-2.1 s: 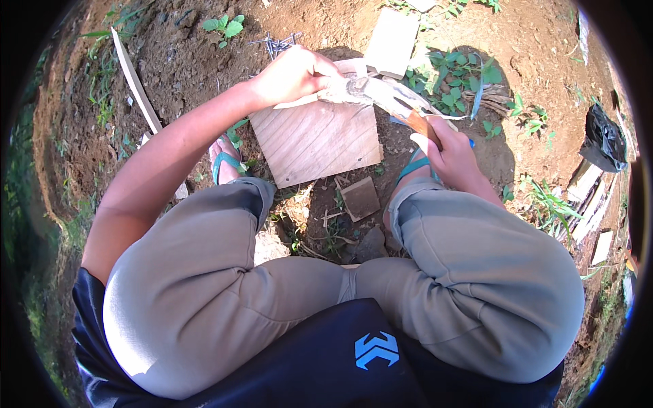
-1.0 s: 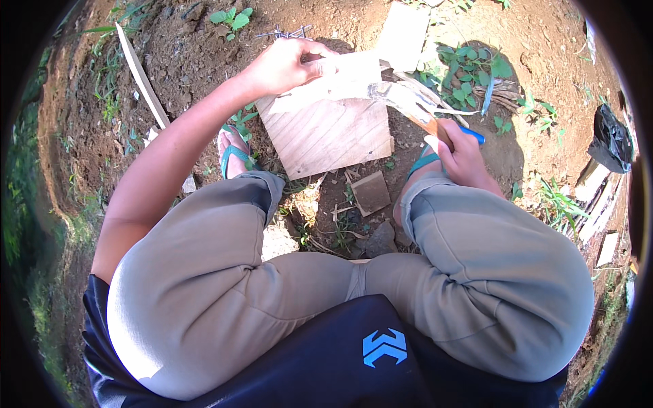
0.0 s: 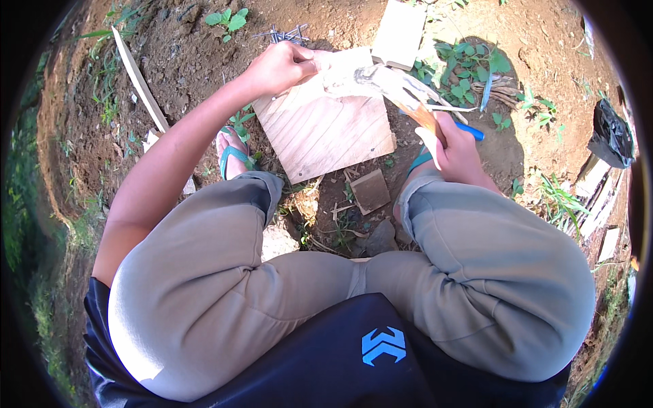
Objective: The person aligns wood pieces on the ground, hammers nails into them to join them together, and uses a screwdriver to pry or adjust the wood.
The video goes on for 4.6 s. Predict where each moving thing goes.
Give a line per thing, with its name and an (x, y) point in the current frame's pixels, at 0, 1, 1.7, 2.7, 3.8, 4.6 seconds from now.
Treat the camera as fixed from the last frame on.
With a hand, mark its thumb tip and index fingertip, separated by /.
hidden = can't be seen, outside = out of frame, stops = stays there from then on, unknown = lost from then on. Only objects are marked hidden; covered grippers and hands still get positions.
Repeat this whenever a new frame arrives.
claw hammer with wooden handle: (410, 104) (412, 99) (419, 116) (425, 89) (434, 97) (434, 97)
large wooden panel with nailed-on ledge: (326, 120) (325, 117) (328, 117) (328, 115) (348, 168) (361, 125)
left hand: (316, 67)/(318, 65) (316, 62)/(319, 58) (318, 58)/(326, 54) (317, 66)/(315, 65) (329, 163)/(318, 153) (261, 108)/(293, 104)
right hand: (431, 134)/(427, 116) (417, 127)/(422, 113) (415, 131)/(421, 114) (436, 117)/(439, 103) (390, 192)/(372, 172) (419, 118)/(410, 101)

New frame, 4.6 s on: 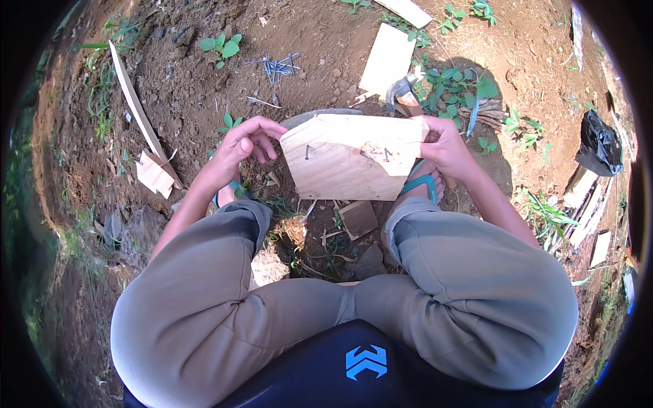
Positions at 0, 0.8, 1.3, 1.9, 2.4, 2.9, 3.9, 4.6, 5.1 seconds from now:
large wooden panel with nailed-on ledge: (349, 157) (327, 155) (331, 173) (343, 186) (338, 194) (326, 215) (325, 232) stops
thin wide wooden board with cut corner: (387, 59) (387, 59) (387, 59) (387, 62) (387, 75) (344, 175) (316, 188) (316, 185) (334, 184)
left hand: (253, 142)/(283, 135) (290, 170)/(288, 135) (287, 202)/(293, 165) (295, 202)/(292, 182) (290, 212)/(290, 193) (278, 219)/(288, 203) (275, 190)/(277, 174) (300, 190)/(294, 167) (300, 190)/(296, 170)
right hand: (405, 149)/(397, 131) (433, 49)/(430, 50) (412, 20)/(417, 11) (380, 75)/(355, 62) (403, 64)/(390, 51) (338, 160)/(335, 141) (335, 182)/(314, 169) (328, 186)/(317, 170) (372, 180)/(385, 162)

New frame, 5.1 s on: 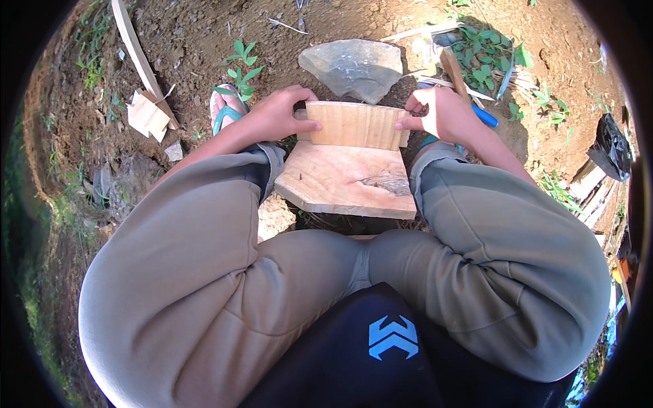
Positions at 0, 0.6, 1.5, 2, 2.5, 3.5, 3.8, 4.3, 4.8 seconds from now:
large wooden panel with nailed-on ledge: (347, 175) (345, 188) (344, 188) (344, 189) (346, 178) stops
thin wide wooden board with cut corner: (355, 125) (351, 136) (350, 137) (363, 138) (404, 3) (407, 0) (407, 0) outside outside
left hand: (317, 128)/(313, 107) (312, 140)/(315, 118) (311, 144)/(325, 115) (306, 145)/(323, 113) (310, 137)/(305, 121) stops
right hand: (400, 123)/(414, 108) (394, 145)/(389, 115) (390, 140)/(390, 122) (413, 128)/(411, 114) (458, 8)/(456, 7) outside outside (417, 12)/outside outside

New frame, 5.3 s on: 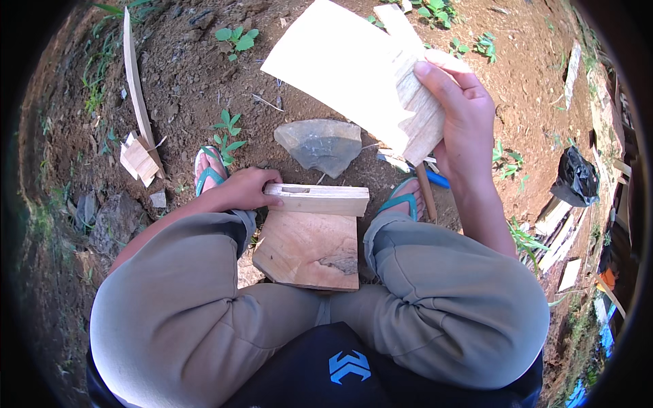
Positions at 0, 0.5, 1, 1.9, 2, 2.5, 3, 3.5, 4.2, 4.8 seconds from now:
large wooden panel with nailed-on ledge: (310, 242) (310, 243) (311, 242) (310, 242) (310, 242) (311, 241) (328, 226) (331, 221) (331, 227) (327, 245)
thin wide wooden board with cut corner: (352, 80) (356, 85) (360, 79) (368, 60) (366, 63) (360, 70) stops
narrow rectangular wooden plank: (399, 29) (399, 29) (399, 29) (399, 29) (399, 29) (407, 36) (396, 33) (404, 27) (279, 193) (287, 221)
right hand: (418, 69)/(423, 60) (416, 75)/(427, 61) (422, 77)/(436, 55) (397, 79)/(387, 80) (398, 76)/(391, 79) (418, 53)/(429, 34) (418, 59)/(430, 41) (429, 55)/(445, 33) (387, 196)/(364, 153) (360, 225)/(347, 203)

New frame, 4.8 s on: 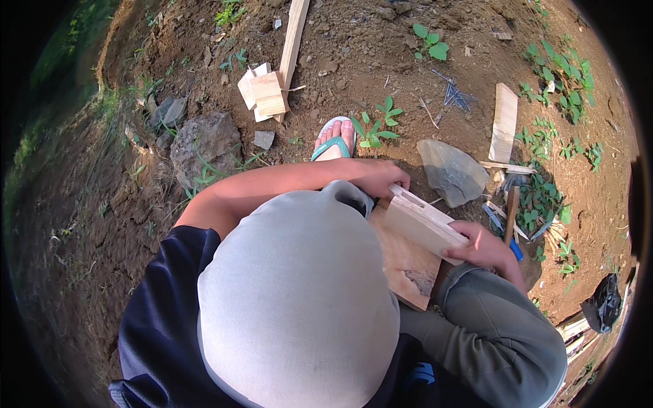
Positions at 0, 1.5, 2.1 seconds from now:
large wooden panel with nailed-on ledge: (408, 260) (389, 252) (399, 247)
narrow rectangular wooden plank: (426, 231) (413, 222) (430, 222)
left hand: (392, 200)/(402, 191) (387, 210)/(395, 188) (394, 127)/(400, 144)
right hand: (447, 256)/(442, 233) (425, 238)/(436, 216) (442, 240)/(455, 206)

